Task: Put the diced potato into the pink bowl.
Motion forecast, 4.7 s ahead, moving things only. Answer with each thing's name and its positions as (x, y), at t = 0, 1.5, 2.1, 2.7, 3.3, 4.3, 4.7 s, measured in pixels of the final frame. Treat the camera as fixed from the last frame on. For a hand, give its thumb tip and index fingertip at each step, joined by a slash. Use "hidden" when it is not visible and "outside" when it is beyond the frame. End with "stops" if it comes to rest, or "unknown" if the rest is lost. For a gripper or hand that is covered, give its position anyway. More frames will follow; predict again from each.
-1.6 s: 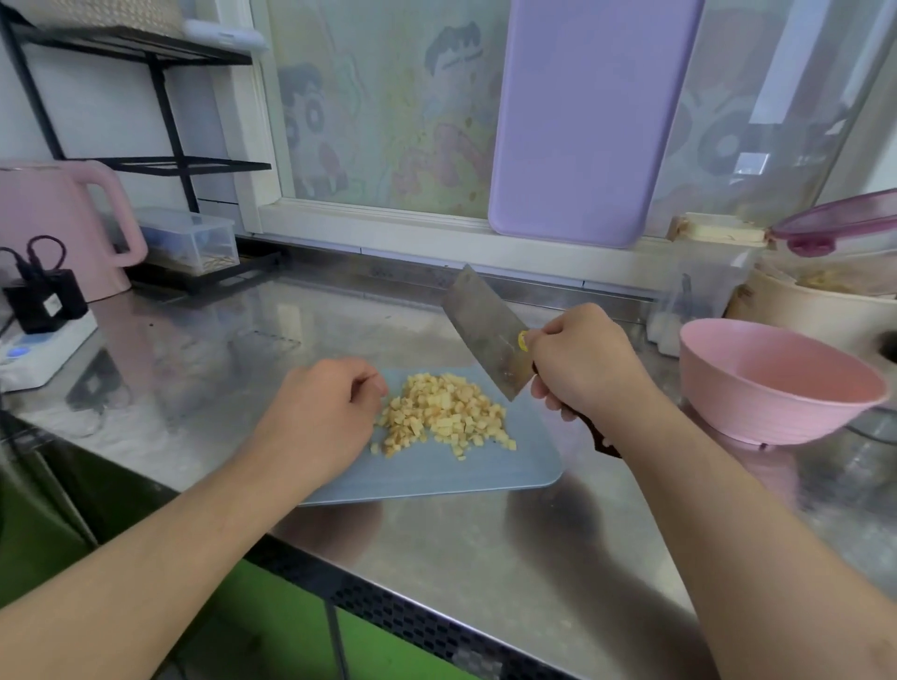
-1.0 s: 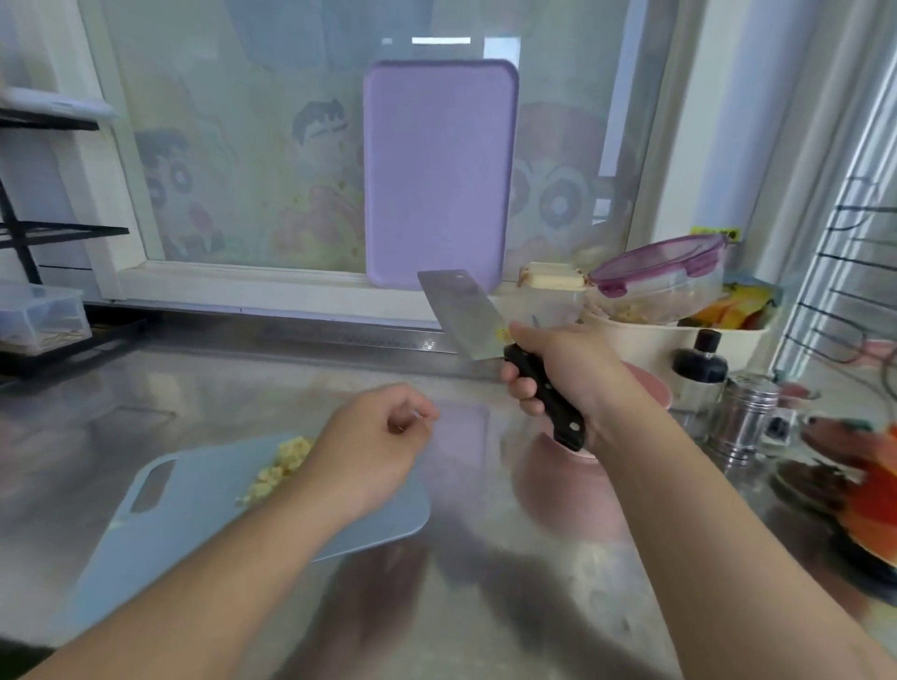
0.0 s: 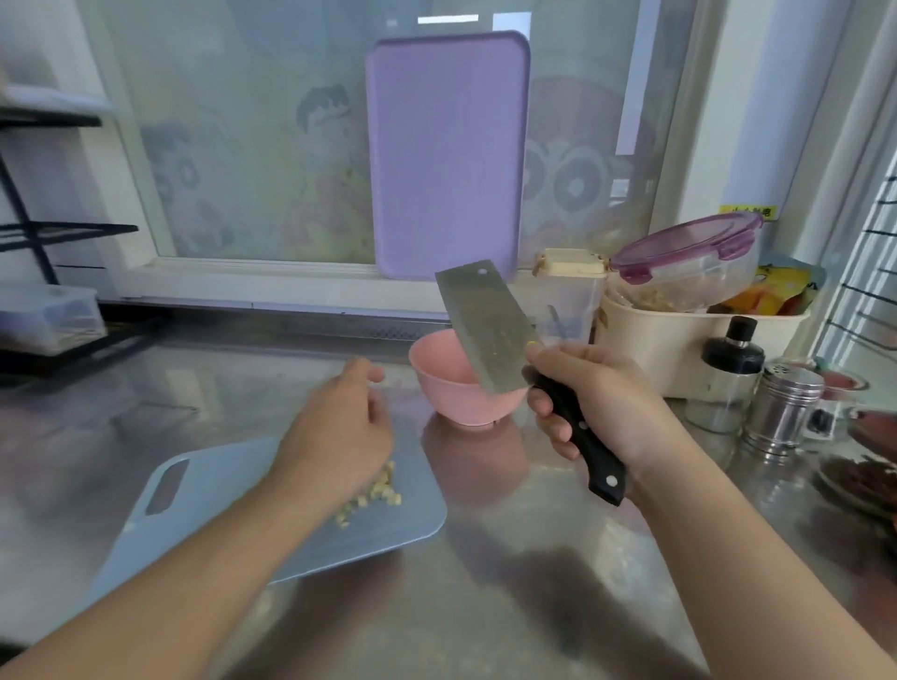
cleaver with black handle: (507, 353) (378, 503) (377, 490) (391, 445) (529, 360) (523, 362) (526, 353)
diced potato: (373, 491) (336, 445) (343, 444) (357, 396) (501, 318) (473, 368) (473, 368)
left hand: (370, 402)/(379, 380) (360, 432)/(321, 393) (363, 433)/(346, 389) (370, 386)/(374, 380) (513, 320)/(510, 333) (483, 315)/(505, 308) (456, 329)/(468, 331)
right hand: (529, 350)/(534, 375) (377, 461)/(385, 498) (384, 461)/(390, 507) (393, 418)/(390, 463) (523, 341)/(526, 361) (530, 345)/(543, 375) (542, 344)/(548, 366)

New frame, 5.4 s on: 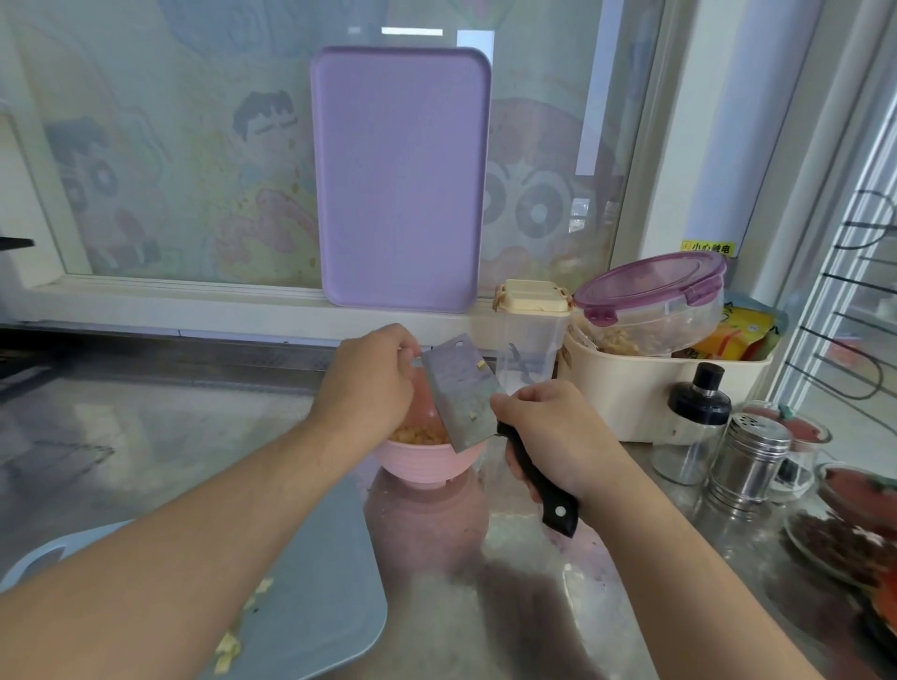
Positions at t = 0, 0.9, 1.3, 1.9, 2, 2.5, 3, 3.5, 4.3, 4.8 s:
cleaver with black handle: (481, 411) (503, 403) (495, 403) (345, 496) (329, 527) (326, 580) (270, 615) (282, 637) (453, 427) (484, 415)
diced potato: (418, 435) (418, 435) (418, 435) (418, 435) (418, 435) (215, 613) hidden hidden (421, 437) (426, 436)
left hand: (398, 350)/(417, 356) (389, 407)/(431, 403) (381, 421)/(425, 416) (195, 467)/(219, 475) (194, 510)/(214, 480) (231, 539)/(245, 509) (258, 544)/(239, 489) (273, 528)/(270, 524) (431, 350)/(428, 361) (434, 376)/(439, 386)
right hand: (504, 406)/(513, 450) (521, 391)/(524, 420) (515, 392)/(516, 421) (371, 492)/(388, 526) (350, 522)/(368, 548) (354, 571)/(373, 590) (286, 583)/(305, 629) (297, 576)/(307, 633) (453, 413)/(443, 423) (503, 422)/(503, 429)

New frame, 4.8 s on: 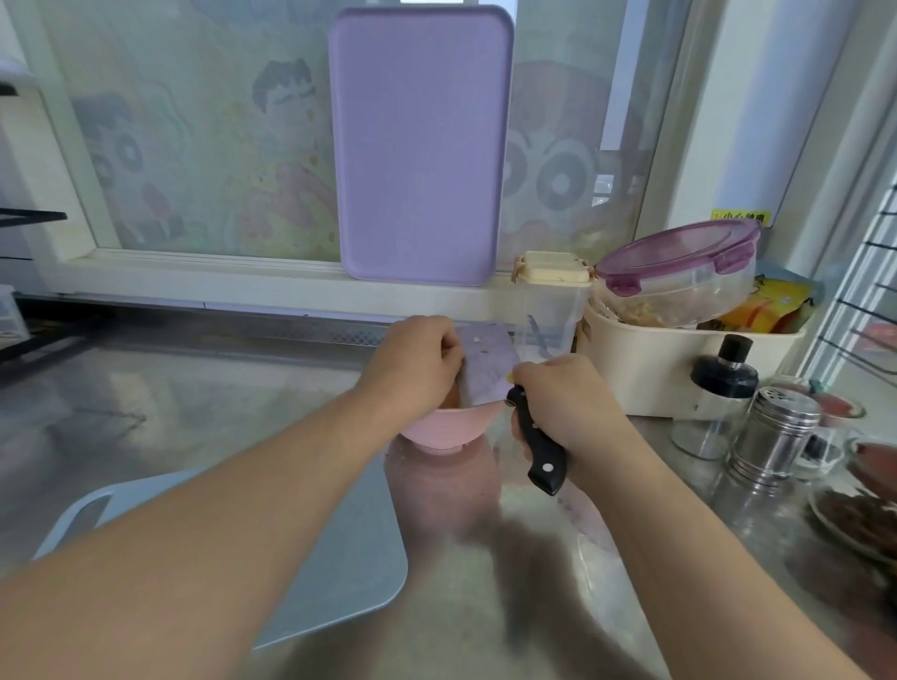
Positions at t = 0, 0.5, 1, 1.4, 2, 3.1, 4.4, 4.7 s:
cleaver with black handle: (502, 383) (499, 383) (497, 388) (497, 385) (501, 379) (318, 542) (259, 613) (252, 619)
diced potato: (451, 401) (451, 401) (451, 401) (451, 401) (451, 401) (451, 401) (202, 605) (224, 598)
left hand: (452, 345)/(456, 355) (430, 335)/(452, 335) (418, 389)/(478, 377) (421, 383)/(460, 369) (396, 365)/(431, 354) (129, 547)/(185, 517) (182, 634)/(194, 607) (208, 607)/(211, 608)
right hand: (521, 390)/(520, 397) (521, 390)/(518, 401) (520, 383)/(518, 406) (523, 383)/(524, 408) (528, 375)/(535, 410) (353, 508)/(373, 556) (289, 558)/(334, 606) (279, 562)/(329, 606)

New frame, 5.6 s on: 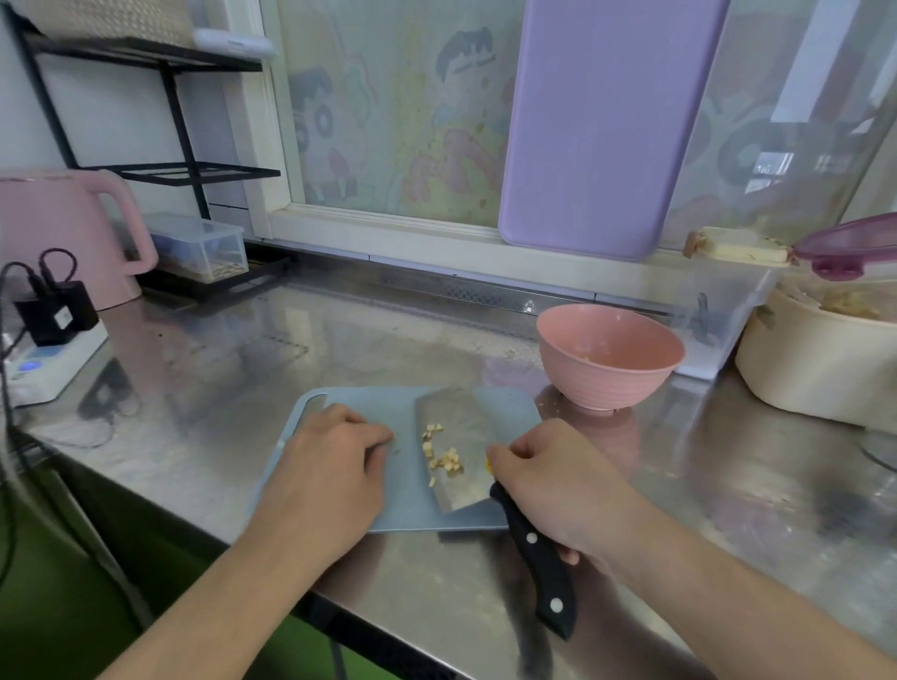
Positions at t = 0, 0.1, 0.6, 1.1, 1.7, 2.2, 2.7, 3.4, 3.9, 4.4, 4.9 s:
cleaver with black handle: (474, 474) (470, 485) (459, 486) (526, 390) (669, 348) (671, 352) (664, 341) (503, 450) (494, 463) stops
diced potato: (443, 457) (437, 466) (425, 468) (489, 363) (552, 364) (598, 365) stops
left hand: (385, 437)/(399, 428) (390, 440)/(406, 430) (397, 436)/(412, 440) (384, 361)/(413, 366) (662, 308)/(667, 299) (609, 328)/(628, 331) (593, 320)/(598, 309) (355, 415)/(364, 412) (272, 439)/(277, 437) (318, 410)/(323, 420) (600, 321)/(623, 320)
right hand: (498, 450)/(522, 497) (489, 452)/(524, 502) (483, 455)/(515, 501) (543, 383)/(550, 415) (682, 324)/(699, 367) (699, 342)/(713, 374) (682, 324)/(687, 368) (507, 417)/(539, 471) (510, 424)/(545, 474) (537, 411)/(568, 455) (565, 416)/(576, 451)

